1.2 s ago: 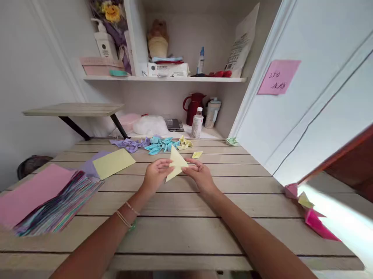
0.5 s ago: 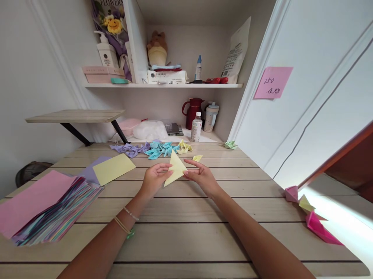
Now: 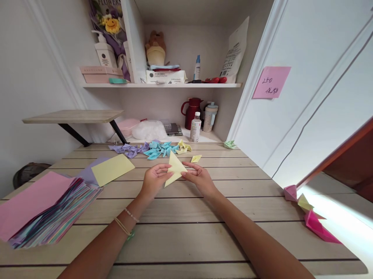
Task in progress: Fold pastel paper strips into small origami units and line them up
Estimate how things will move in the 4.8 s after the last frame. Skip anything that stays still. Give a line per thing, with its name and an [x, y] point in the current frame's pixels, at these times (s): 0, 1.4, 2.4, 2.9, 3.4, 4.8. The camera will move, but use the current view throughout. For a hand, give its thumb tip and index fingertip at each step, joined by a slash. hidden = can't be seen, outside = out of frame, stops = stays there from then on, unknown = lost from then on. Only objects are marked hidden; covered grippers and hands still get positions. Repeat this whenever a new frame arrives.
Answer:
left hand: [174, 174]/[171, 168] [175, 176]/[169, 164] [175, 174]/[173, 174] [162, 167]/[161, 166] [155, 162]/[155, 160] [170, 169]/[173, 167]
right hand: [184, 174]/[182, 164] [182, 181]/[182, 186] [177, 175]/[176, 181] [176, 176]/[176, 183] [181, 175]/[183, 182] [185, 169]/[180, 167]

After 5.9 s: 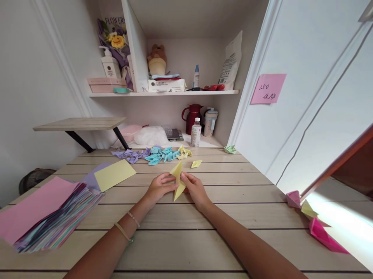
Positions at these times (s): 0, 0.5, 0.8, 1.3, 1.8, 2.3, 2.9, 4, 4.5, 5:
right hand: [182, 176]/[177, 173] [183, 176]/[182, 181] [184, 176]/[182, 180] [184, 178]/[182, 180] [183, 177]/[182, 180] [184, 176]/[181, 177] [184, 177]/[183, 179] [182, 179]/[178, 180] [182, 179]/[179, 180] [181, 181]/[178, 177]

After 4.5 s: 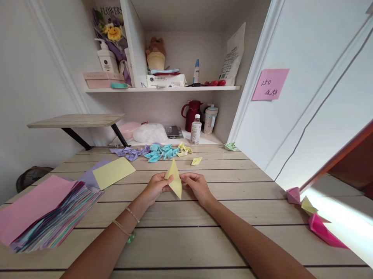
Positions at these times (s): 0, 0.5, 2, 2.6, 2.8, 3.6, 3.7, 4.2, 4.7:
pale yellow origami paper: [174, 179] [179, 183] [177, 192] [176, 180] [176, 179] [164, 174] [166, 176] [183, 180] [177, 185]
left hand: [175, 178]/[177, 176] [178, 182]/[177, 178] [180, 178]/[181, 181] [178, 179]/[177, 169] [177, 180]/[175, 169] [171, 175]/[170, 172] [169, 176]/[170, 170] [179, 185]/[180, 175] [176, 178]/[175, 172]
right hand: [182, 177]/[179, 177] [181, 179]/[178, 174] [177, 187]/[180, 174] [179, 184]/[180, 174] [181, 183]/[180, 178] [173, 188]/[168, 173] [173, 187]/[170, 170] [184, 178]/[181, 170] [185, 183]/[174, 177]

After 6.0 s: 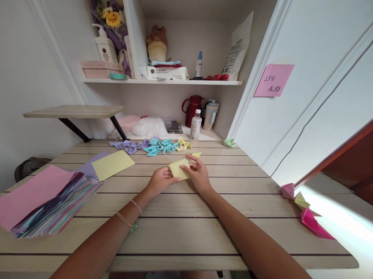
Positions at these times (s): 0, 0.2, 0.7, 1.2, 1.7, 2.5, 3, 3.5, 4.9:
pale yellow origami paper: [180, 169] [177, 169] [177, 171] [178, 173] [179, 173] [178, 168] [175, 176] [172, 181] [172, 164]
left hand: [180, 179]/[177, 171] [179, 177]/[175, 169] [180, 178]/[176, 171] [180, 179]/[174, 168] [181, 180]/[174, 168] [173, 170]/[168, 164] [171, 171]/[170, 170] [170, 169]/[167, 170] [172, 167]/[172, 167]
right hand: [184, 167]/[186, 157] [182, 168]/[181, 161] [182, 167]/[180, 162] [183, 167]/[181, 165] [183, 167]/[182, 167] [186, 165]/[187, 168] [183, 169]/[184, 173] [180, 174]/[181, 176] [182, 167]/[182, 169]

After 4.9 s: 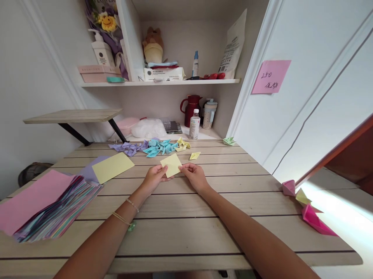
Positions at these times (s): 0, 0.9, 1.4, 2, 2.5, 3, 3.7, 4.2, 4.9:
pale yellow origami paper: [171, 165] [170, 172] [170, 175] [175, 174] [173, 172] [170, 174] [176, 172] [180, 174] [179, 178]
left hand: [170, 168]/[171, 168] [167, 167]/[168, 162] [169, 169]/[170, 165] [173, 175]/[173, 169] [174, 177]/[174, 168] [173, 176]/[172, 172] [171, 176]/[170, 171] [174, 175]/[173, 168] [179, 180]/[178, 174]
right hand: [181, 167]/[181, 170] [172, 191]/[167, 172] [174, 181]/[172, 171] [178, 172]/[177, 171] [179, 169]/[177, 170] [175, 178]/[174, 172] [181, 171]/[179, 172] [181, 169]/[185, 172] [179, 173]/[183, 167]

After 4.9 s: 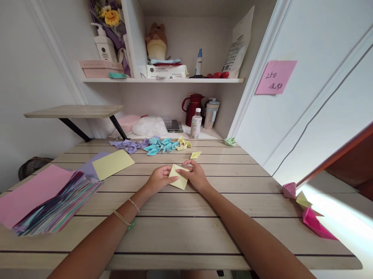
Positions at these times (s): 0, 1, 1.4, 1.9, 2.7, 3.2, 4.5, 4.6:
pale yellow origami paper: [179, 177] [178, 179] [175, 176] [172, 173] [180, 178] [179, 159] [175, 168] [175, 168]
left hand: [179, 179]/[178, 173] [179, 181]/[179, 176] [177, 175]/[177, 172] [174, 173]/[175, 169] [176, 171]/[175, 177] [172, 167]/[174, 171] [174, 172]/[172, 168] [174, 172]/[172, 170]
right hand: [179, 172]/[183, 167] [177, 171]/[181, 173] [178, 173]/[181, 167] [188, 160]/[186, 164] [183, 164]/[185, 173] [183, 166]/[181, 166] stops

